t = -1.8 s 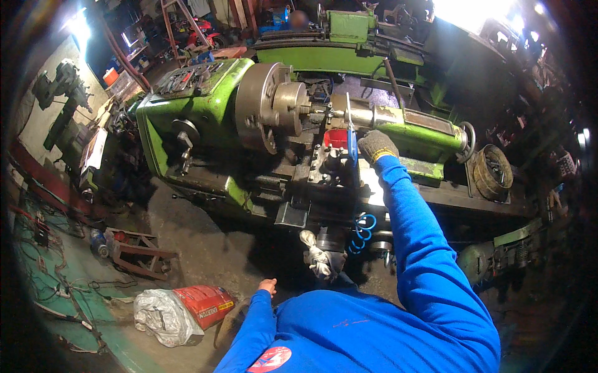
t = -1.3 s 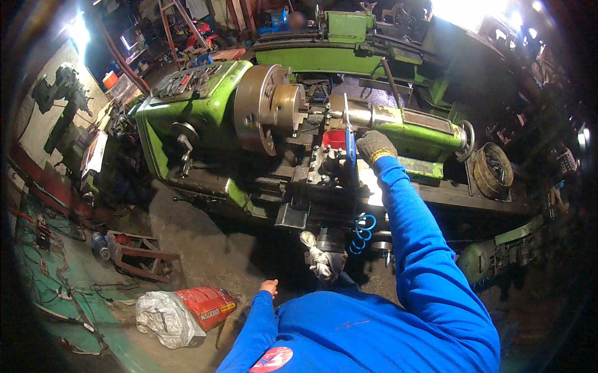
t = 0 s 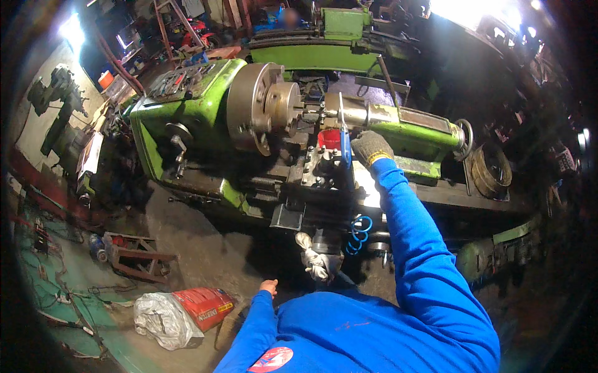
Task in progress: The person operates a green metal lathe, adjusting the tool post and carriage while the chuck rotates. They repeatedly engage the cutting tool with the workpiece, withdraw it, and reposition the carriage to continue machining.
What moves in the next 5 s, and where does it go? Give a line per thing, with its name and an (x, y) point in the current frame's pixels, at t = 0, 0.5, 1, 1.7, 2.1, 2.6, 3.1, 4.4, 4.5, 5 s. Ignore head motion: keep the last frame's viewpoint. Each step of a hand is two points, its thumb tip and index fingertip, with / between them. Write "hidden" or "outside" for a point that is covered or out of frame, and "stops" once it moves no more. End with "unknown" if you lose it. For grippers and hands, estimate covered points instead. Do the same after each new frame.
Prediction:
bent lathe control lever with black knob: hidden (246, 196) (246, 196) (242, 196) (241, 197) (242, 199) (244, 212) (246, 217) stops
left hand: (277, 279)/(276, 282) (277, 272)/(274, 275) (251, 234)/(255, 243) (244, 212)/(240, 212) (245, 213)/(240, 213) (247, 213)/(242, 212) (261, 242)/(251, 233) (274, 307)/(270, 307) (273, 309)/(269, 309) (277, 332)/(272, 334)
right hand: (358, 141)/(360, 143) (351, 141)/(352, 143) (354, 142)/(355, 144) (359, 142)/(364, 144) (359, 141)/(364, 144) (360, 141)/(365, 144) (367, 144)/(366, 142) (354, 133)/(352, 124) (355, 133)/(353, 124) (359, 134)/(359, 129)

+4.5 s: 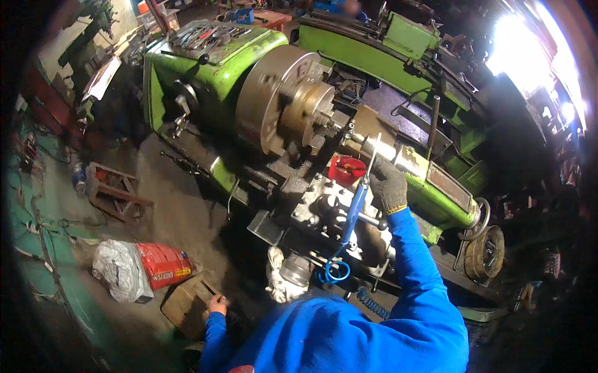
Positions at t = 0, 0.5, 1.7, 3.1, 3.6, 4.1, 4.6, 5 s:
metal tap wrench with tap: (347, 132) (347, 132) (347, 132) (345, 113) (340, 113) stops
left hand: (223, 297)/(220, 295) (221, 319)/(216, 318) (229, 317)/(224, 317) (233, 325)/(230, 326) (231, 324)/(230, 325) (235, 324)/(233, 325) stops
right hand: (372, 172)/(375, 161) (375, 173)/(378, 166) (377, 171)/(375, 168) (350, 116)/(351, 109) (343, 116)/(349, 108) (344, 104)/(347, 104) stops

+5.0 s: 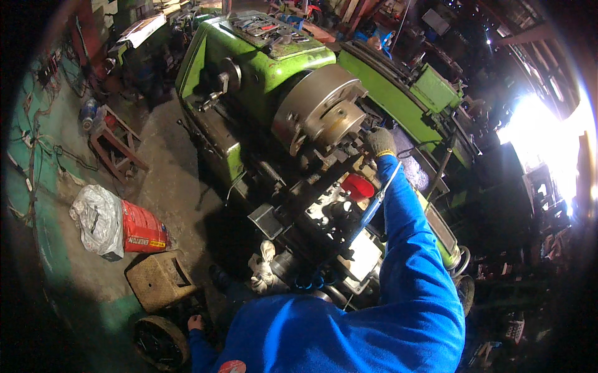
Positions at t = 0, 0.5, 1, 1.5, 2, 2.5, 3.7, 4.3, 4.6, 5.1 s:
right hand: (367, 131)/(370, 131) (366, 132)/(369, 132) (367, 133)/(369, 134) (367, 135)/(370, 136) (373, 129)/(374, 132) (372, 131)/(375, 133) (366, 159)/(367, 154) (361, 154)/(362, 151) (367, 156)/(369, 150) (374, 137)/(371, 137)

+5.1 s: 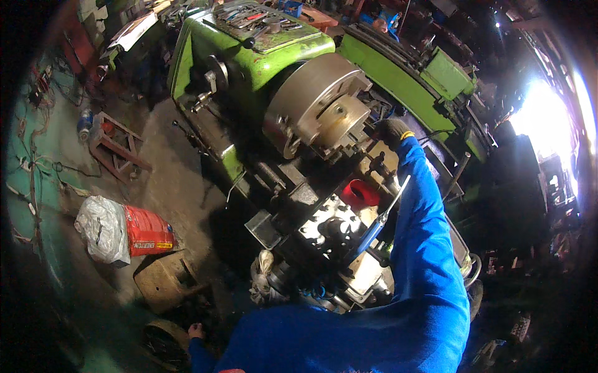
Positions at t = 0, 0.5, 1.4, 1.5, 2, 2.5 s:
metal tap wrench with tap: (371, 143) (373, 138) (370, 152) (370, 155) (369, 152) (368, 156)
left hand: (200, 320)/(199, 321) (205, 284)/(201, 283) (209, 279)/(205, 278) (209, 278)/(205, 277) (213, 265)/(210, 264) (227, 228)/(223, 226)
right hand: (383, 134)/(381, 133) (378, 145)/(380, 141) (373, 166)/(375, 161) stops

